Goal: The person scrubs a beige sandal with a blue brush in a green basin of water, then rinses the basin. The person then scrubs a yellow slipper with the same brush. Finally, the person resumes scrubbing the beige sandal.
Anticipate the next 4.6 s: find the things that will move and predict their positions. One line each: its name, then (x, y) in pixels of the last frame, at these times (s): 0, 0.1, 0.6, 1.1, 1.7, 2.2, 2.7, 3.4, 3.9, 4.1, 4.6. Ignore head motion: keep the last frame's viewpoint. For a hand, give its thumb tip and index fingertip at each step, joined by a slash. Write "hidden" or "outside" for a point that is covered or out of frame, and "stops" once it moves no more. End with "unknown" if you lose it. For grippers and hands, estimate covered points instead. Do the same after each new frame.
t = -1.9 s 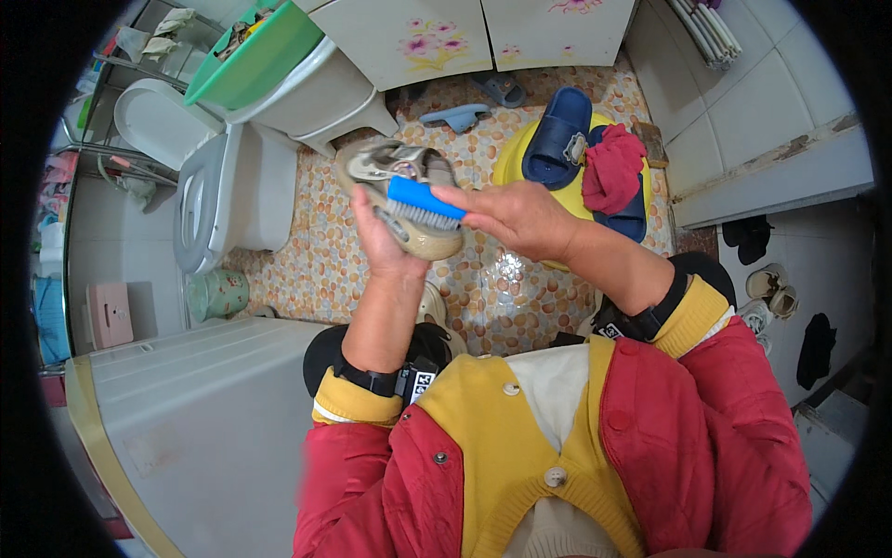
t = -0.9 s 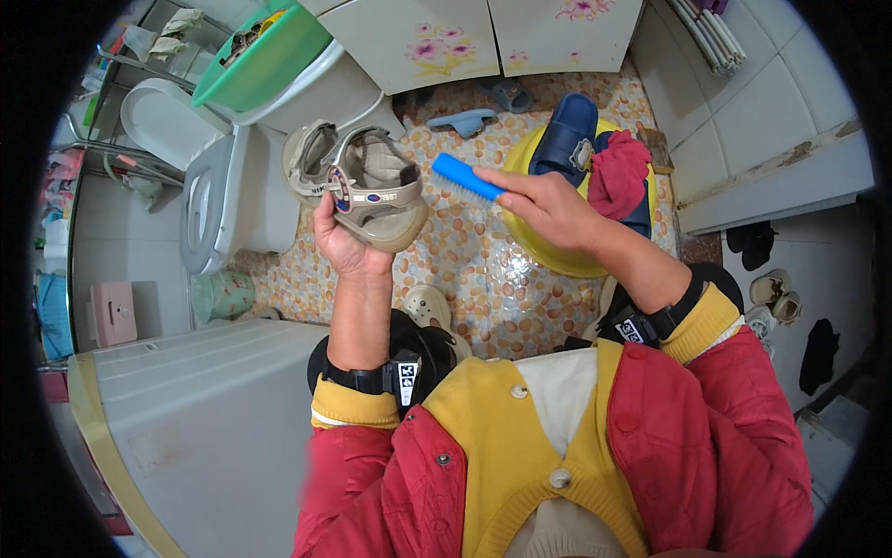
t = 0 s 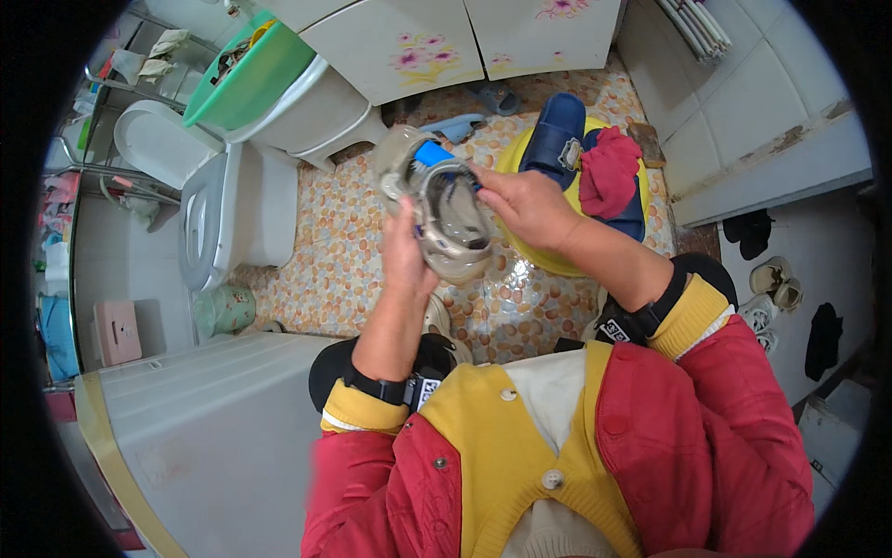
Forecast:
beige sandal: (435, 204) (394, 197) (409, 199) (462, 219) (429, 206) (394, 193) (403, 202) (395, 199) (463, 227) (469, 224) (437, 202)
blue scrub brush: (443, 159) (437, 196) (444, 180) (477, 129) (447, 168) (451, 201) (454, 208) (456, 202) (451, 169) (472, 138) (500, 121)
left hand: (396, 195)/(418, 183) (361, 197)/(387, 180) (383, 191)/(408, 180) (440, 204)/(427, 176) (395, 198)/(395, 186) (372, 194)/(350, 184) (380, 198)/(362, 189) (372, 194)/(355, 186) (453, 211)/(420, 176) (451, 214)/(421, 177) (423, 198)/(400, 173)
right hand: (479, 196)/(456, 160) (473, 225)/(444, 195) (468, 205)/(444, 166) (496, 159)/(485, 125) (476, 197)/(455, 156) (490, 224)/(459, 196) (485, 227)/(459, 205) (492, 218)/(462, 198) (483, 201)/(460, 167) (490, 173)/(474, 138) (517, 140)/(513, 114)

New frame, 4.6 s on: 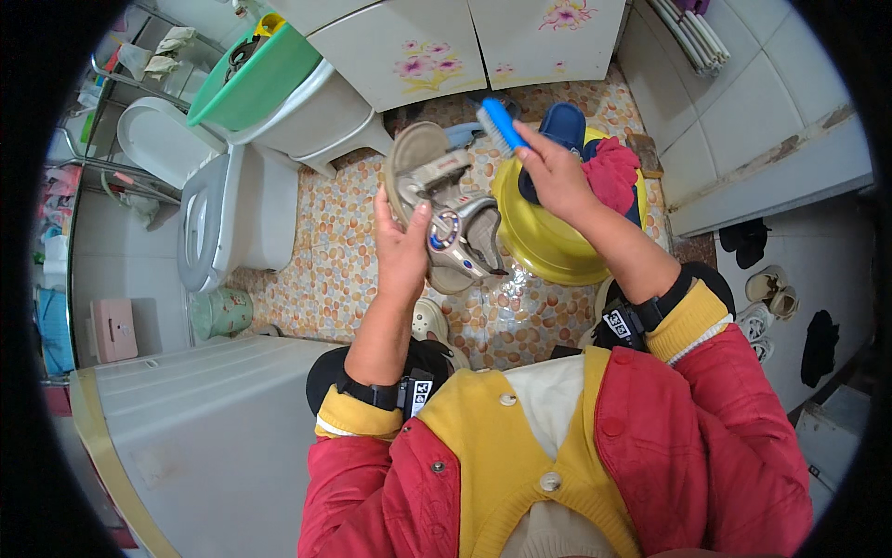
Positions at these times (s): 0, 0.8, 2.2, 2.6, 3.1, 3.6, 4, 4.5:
beige sandal: (440, 208) (396, 215) (384, 192) (409, 193) (384, 186) (438, 183) (444, 192) (465, 199)
blue scrub brush: (503, 130) (448, 208) (455, 172) (449, 167) (439, 204) (489, 103) (474, 130) (503, 110)
left hand: (427, 204)/(404, 179) (371, 202)/(399, 186) (366, 207)/(383, 188) (403, 207)/(419, 190) (362, 196)/(386, 179) (426, 213)/(405, 163) (429, 221)/(410, 167) (435, 230)/(437, 186)
right hand: (519, 149)/(516, 123) (479, 226)/(456, 192) (483, 207)/(462, 174) (478, 187)/(461, 135) (477, 227)/(444, 193) (507, 147)/(502, 106) (500, 168)/(485, 125) (512, 168)/(512, 109)

